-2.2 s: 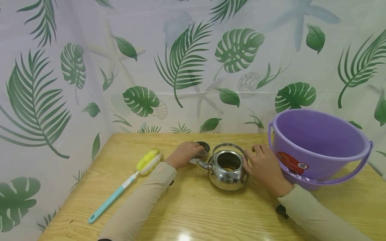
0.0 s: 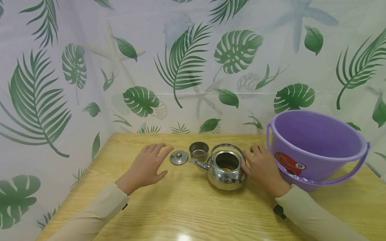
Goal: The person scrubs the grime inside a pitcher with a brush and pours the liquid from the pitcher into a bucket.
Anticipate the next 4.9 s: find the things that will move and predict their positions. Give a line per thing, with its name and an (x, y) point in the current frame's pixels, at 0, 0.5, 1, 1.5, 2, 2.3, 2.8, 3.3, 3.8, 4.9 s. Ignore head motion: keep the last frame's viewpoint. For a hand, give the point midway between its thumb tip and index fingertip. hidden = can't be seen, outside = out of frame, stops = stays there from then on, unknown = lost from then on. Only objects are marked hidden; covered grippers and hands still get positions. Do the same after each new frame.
yellow sponge brush with blue handle: (137, 173) (137, 173) (137, 173) (137, 173) (129, 180) (129, 181) (130, 180) (127, 175) (125, 168) (123, 162)
left hand: (178, 156) (163, 163) (150, 170) (142, 174) (139, 179) (137, 181) (134, 182) (129, 175) (127, 171) (128, 165)

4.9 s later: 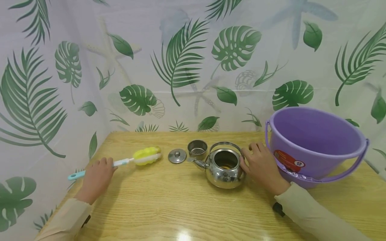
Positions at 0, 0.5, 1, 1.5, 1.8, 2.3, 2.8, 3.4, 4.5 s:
yellow sponge brush with blue handle: (117, 164) (117, 159) (118, 160) (116, 157) (115, 152) (129, 143) (156, 136) (179, 137) (192, 139)
left hand: (126, 165) (127, 158) (128, 159) (127, 157) (126, 153) (137, 143) (162, 136) (183, 136) (194, 137)

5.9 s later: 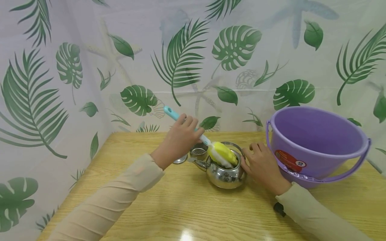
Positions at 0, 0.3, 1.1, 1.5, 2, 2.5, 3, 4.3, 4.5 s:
yellow sponge brush with blue handle: (203, 137) (204, 138) (209, 140) (211, 142) (212, 142) (210, 142) (212, 141) (216, 138) (216, 137)
left hand: (205, 136) (207, 136) (213, 138) (213, 141) (214, 141) (214, 140) (215, 140) (220, 139) (221, 138)

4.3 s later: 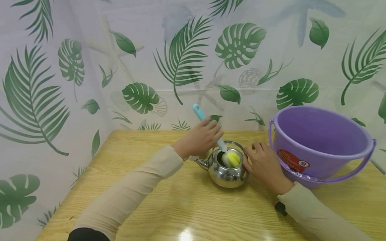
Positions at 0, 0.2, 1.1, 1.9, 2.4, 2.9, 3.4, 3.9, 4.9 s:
yellow sponge brush with blue handle: (218, 137) (218, 136) (222, 136) (223, 135) (223, 135) (223, 137) (220, 142) (217, 145) (210, 144)
left hand: (222, 138) (223, 138) (226, 139) (228, 139) (227, 139) (226, 137) (221, 138) (217, 141) (211, 142)

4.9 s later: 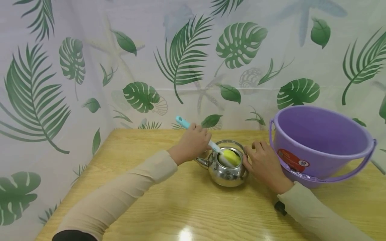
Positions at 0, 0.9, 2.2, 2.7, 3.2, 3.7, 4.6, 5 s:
yellow sponge brush with blue handle: (210, 143) (216, 137) (227, 137) (228, 141) (226, 139) (221, 135) (214, 138) (215, 138)
left hand: (212, 142) (221, 138) (229, 132) (229, 135) (226, 136) (223, 134) (219, 141) (220, 141)

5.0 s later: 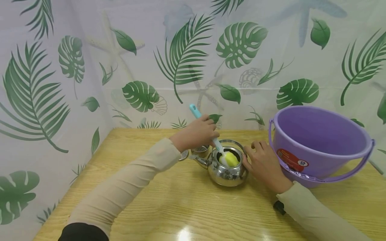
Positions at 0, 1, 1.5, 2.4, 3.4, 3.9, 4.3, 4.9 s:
yellow sponge brush with blue handle: (215, 138) (223, 136) (223, 135) (223, 130) (223, 136) (221, 134) (220, 134) (214, 137)
left hand: (219, 141) (225, 138) (226, 132) (228, 132) (227, 138) (224, 135) (222, 132) (219, 137)

